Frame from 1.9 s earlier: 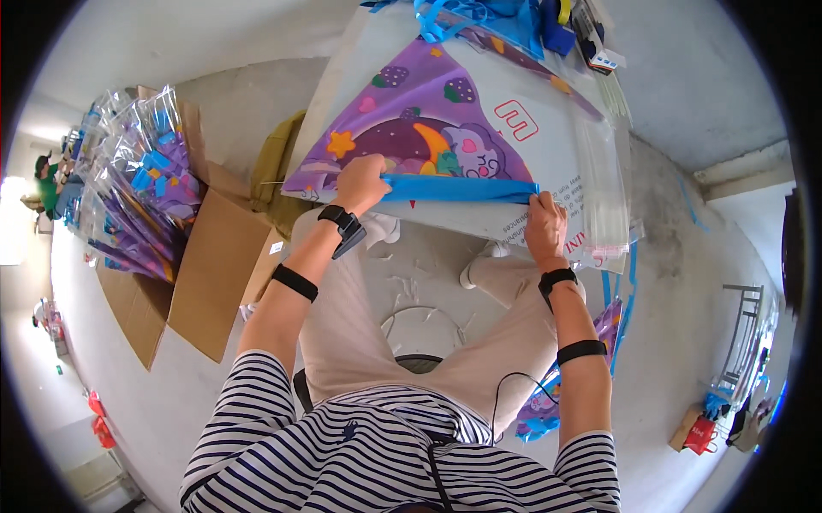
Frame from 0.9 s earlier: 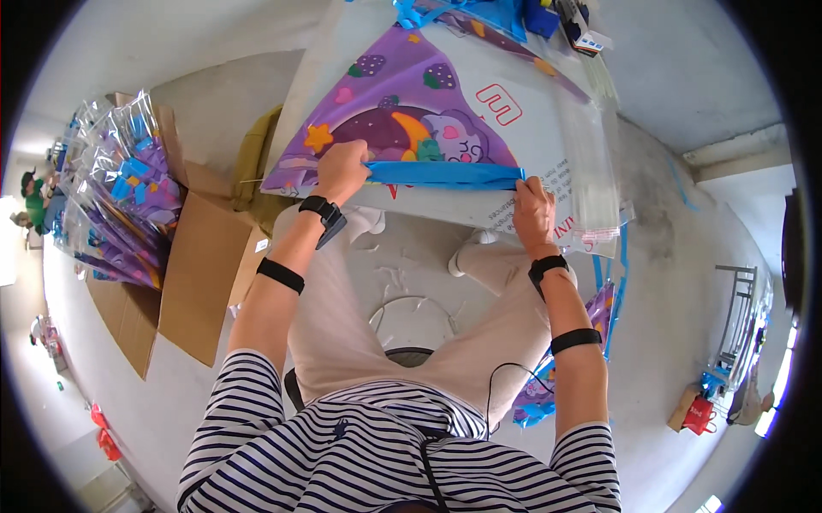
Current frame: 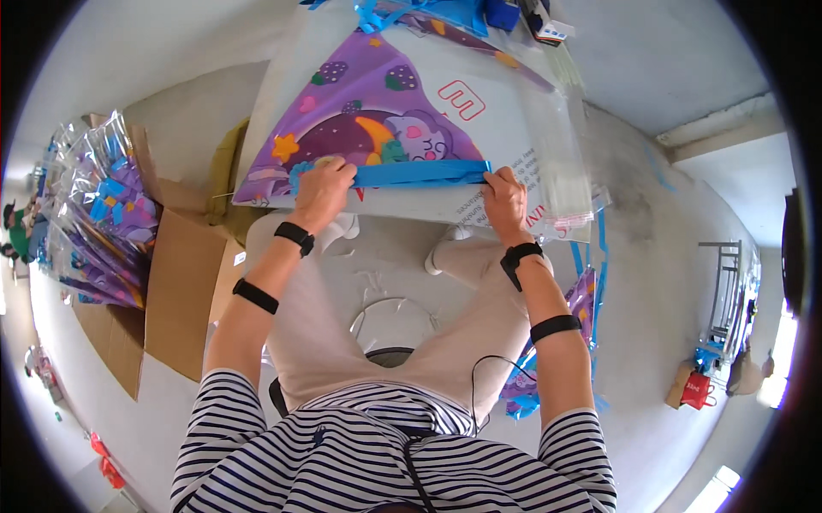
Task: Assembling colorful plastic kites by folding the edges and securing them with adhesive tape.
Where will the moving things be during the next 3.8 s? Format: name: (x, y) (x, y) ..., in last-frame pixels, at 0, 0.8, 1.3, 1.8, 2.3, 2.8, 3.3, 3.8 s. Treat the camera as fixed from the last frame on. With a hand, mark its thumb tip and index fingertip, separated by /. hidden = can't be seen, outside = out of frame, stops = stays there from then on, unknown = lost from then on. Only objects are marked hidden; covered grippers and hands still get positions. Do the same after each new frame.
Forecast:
left hand: (347, 181)/(347, 180) (360, 192)/(352, 185) (360, 193)/(354, 184) (357, 190)/(353, 184) (351, 191)/(351, 185) stops
right hand: (487, 187)/(485, 177) (496, 157)/(505, 156) (493, 172)/(490, 164) (492, 161)/(486, 158) (478, 180)/(473, 173) (470, 193)/(471, 173) (482, 173)/(499, 171) (487, 173)/(498, 175)

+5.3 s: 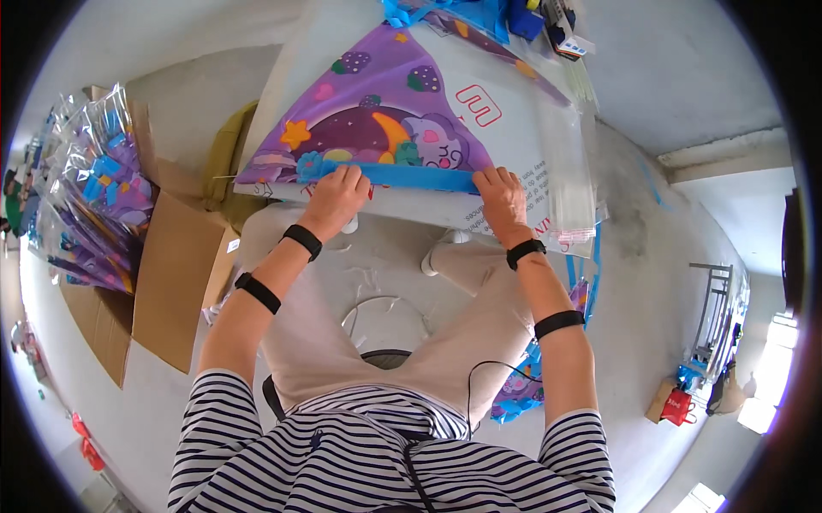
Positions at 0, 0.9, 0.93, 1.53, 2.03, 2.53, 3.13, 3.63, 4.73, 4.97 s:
left hand: (354, 188)/(355, 186) (352, 179)/(350, 179) (352, 179)/(350, 179) (356, 171)/(352, 169) (356, 169)/(351, 169) (356, 180)/(352, 176) (347, 178)/(351, 175) (350, 161)/(349, 156) (346, 161)/(337, 150) (349, 151)/(343, 137)
right hand: (482, 188)/(479, 183) (472, 190)/(473, 188) (471, 189)/(473, 186) (469, 185)/(468, 181) (469, 184)/(469, 183) (473, 187)/(471, 185) (482, 186)/(477, 180) (486, 172)/(487, 171) (480, 177)/(491, 172) (480, 177)/(494, 166)

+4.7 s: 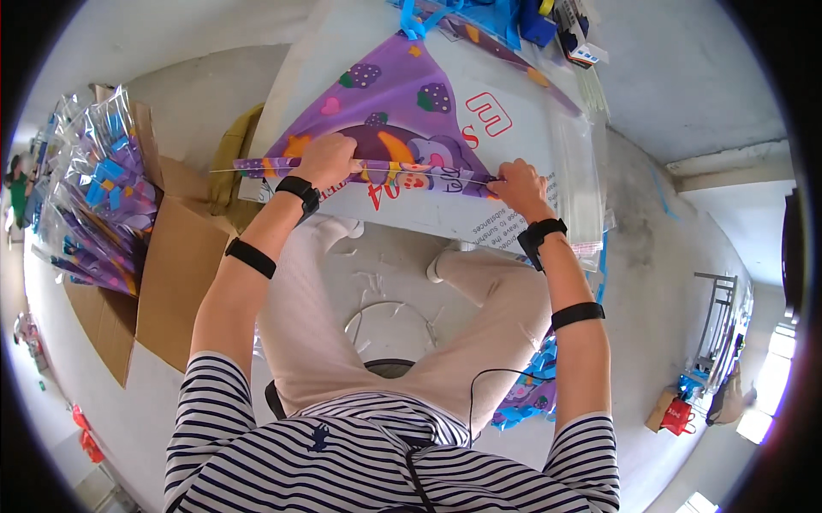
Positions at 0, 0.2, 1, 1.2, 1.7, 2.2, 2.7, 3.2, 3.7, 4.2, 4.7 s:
purple triangular kite with blue streamers: (387, 135) (382, 137) (377, 137) (384, 137) (383, 138) (372, 136) (367, 138) (370, 136) (368, 135) (370, 147) (366, 135)
left hand: (354, 168)/(345, 157) (357, 158)/(352, 144) (375, 199)/(376, 169) (381, 196)/(382, 168) (404, 212)/(396, 166) (413, 219)/(399, 169) (418, 223)/(401, 172) (419, 225)/(403, 172) (417, 222)/(404, 172) stops
right hand: (490, 188)/(501, 183) (490, 187)/(504, 176) (408, 201)/(417, 165) (398, 207)/(413, 164) (433, 209)/(466, 174) (448, 132)/(442, 110) (368, 73)/(358, 70) (381, 73)/(374, 71) (378, 50)/(378, 56) (415, 105)/(417, 105) (370, 63)/(370, 66)

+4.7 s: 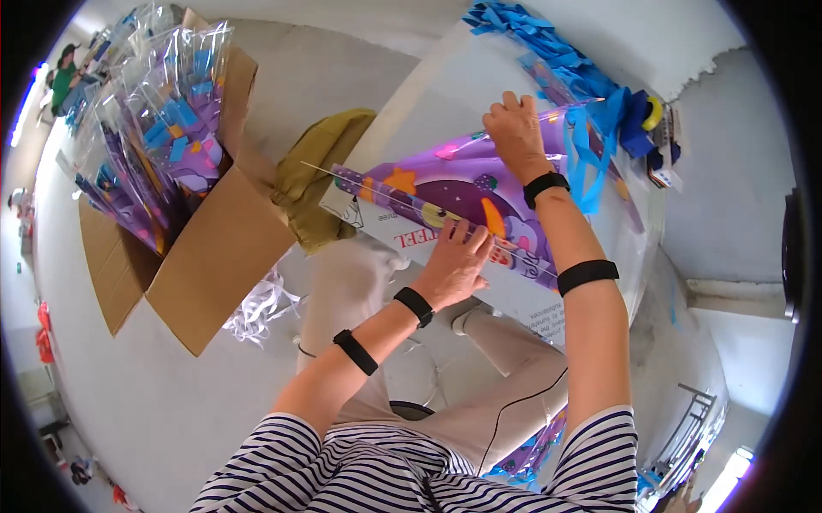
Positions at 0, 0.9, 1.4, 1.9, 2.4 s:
purple triangular kite with blue streamers: (467, 192) (465, 195) (471, 204) (480, 208) (485, 212)
left hand: (484, 283)/(491, 240) (459, 236)/(474, 238) (464, 240)/(473, 242) (467, 245)/(474, 236) (456, 243)/(469, 233)
right hand: (496, 123)/(494, 126) (498, 142)/(492, 141) (490, 228)/(487, 211) (486, 236)/(485, 212) (484, 236)/(485, 212)

